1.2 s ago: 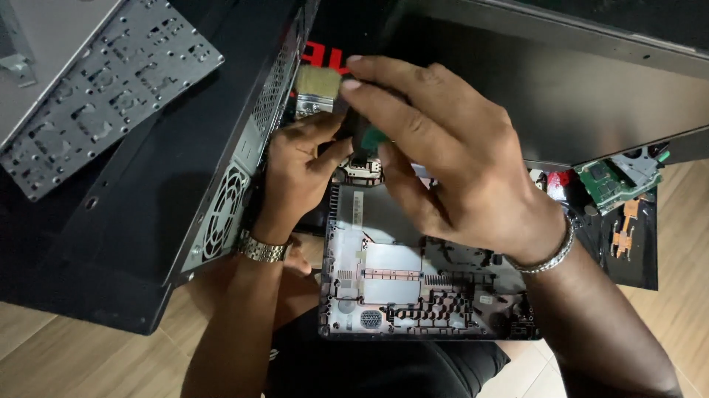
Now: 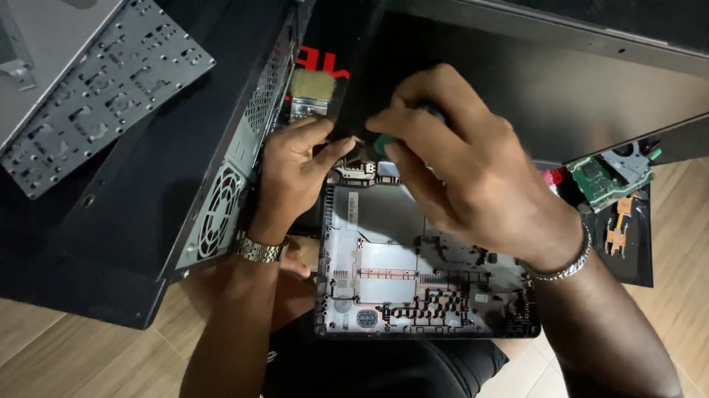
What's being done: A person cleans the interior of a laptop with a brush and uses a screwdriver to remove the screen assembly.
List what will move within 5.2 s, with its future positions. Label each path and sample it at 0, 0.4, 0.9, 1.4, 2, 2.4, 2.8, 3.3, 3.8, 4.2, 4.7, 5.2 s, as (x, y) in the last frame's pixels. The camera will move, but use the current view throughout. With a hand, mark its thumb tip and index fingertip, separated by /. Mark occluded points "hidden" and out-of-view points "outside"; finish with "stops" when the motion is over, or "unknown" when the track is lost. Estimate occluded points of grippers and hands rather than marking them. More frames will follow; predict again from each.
green-handled screwdriver: (383, 144) (471, 194) (463, 231) (454, 220) (491, 226) (491, 226) (491, 226) (491, 226) (491, 226) (493, 224) (495, 229) (594, 325)
black laptop screen assembly: (526, 83) (497, 84) (496, 91) (499, 86) (474, 95) (441, 99) (432, 100) (427, 100) (427, 97) (448, 86) (480, 69) (501, 11)
tiny screw: hidden (373, 202) (383, 212) (388, 196) hidden hidden hidden hidden hidden hidden hidden hidden
left hand: (354, 142)/(359, 127) (354, 139)/(354, 134) (352, 138)/(354, 129) (353, 137)/(351, 132) (356, 138)/(318, 163) (339, 141)/(305, 170) (339, 144)/(332, 126) (334, 146)/(327, 120) (340, 148)/(326, 135) (368, 143)/(361, 99) (403, 115)/(389, 51) (423, 83)/(411, 7)
right hand: (393, 139)/(378, 119) (515, 189)/(517, 172) (483, 252)/(495, 228) (442, 228)/(450, 203) (399, 207)/(398, 204) (608, 219)/(606, 237) (597, 239)/(596, 240) (649, 276)/(689, 259) (548, 280)/(573, 256) (511, 248)/(515, 228) (514, 250)/(518, 234) (583, 316)/(591, 320)

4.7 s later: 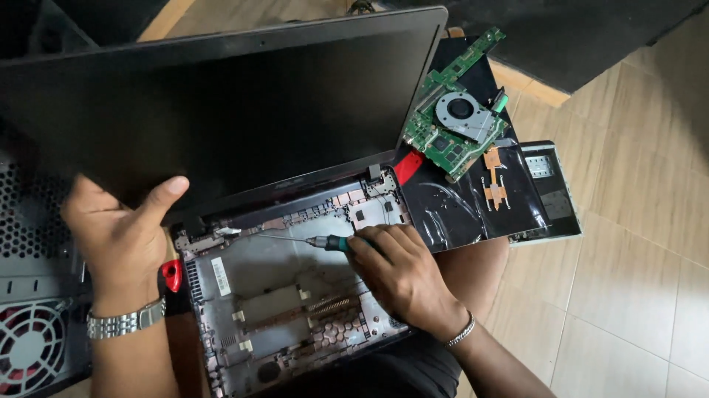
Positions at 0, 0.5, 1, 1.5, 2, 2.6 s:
green-handled screwdriver: (336, 243) (475, 292) (496, 317) (463, 303) (525, 288) (571, 274)
black laptop screen assembly: (244, 116) (205, 74) (213, 85) (243, 96) (247, 106) (252, 124)
laptop bottom case: (305, 282) (305, 282) (309, 285) (313, 283) (363, 275) (410, 249)
left hand: (185, 184)/(133, 142) (170, 157)/(100, 111) (189, 135)/(148, 103) (210, 134)/(186, 118) (206, 144)/(167, 122) (224, 173)/(152, 147)
right hand: (353, 258)/(350, 242) (460, 289)/(470, 289) (467, 295)/(447, 292) (426, 308)/(425, 315) (478, 307)/(491, 288) (539, 275)/(535, 250)

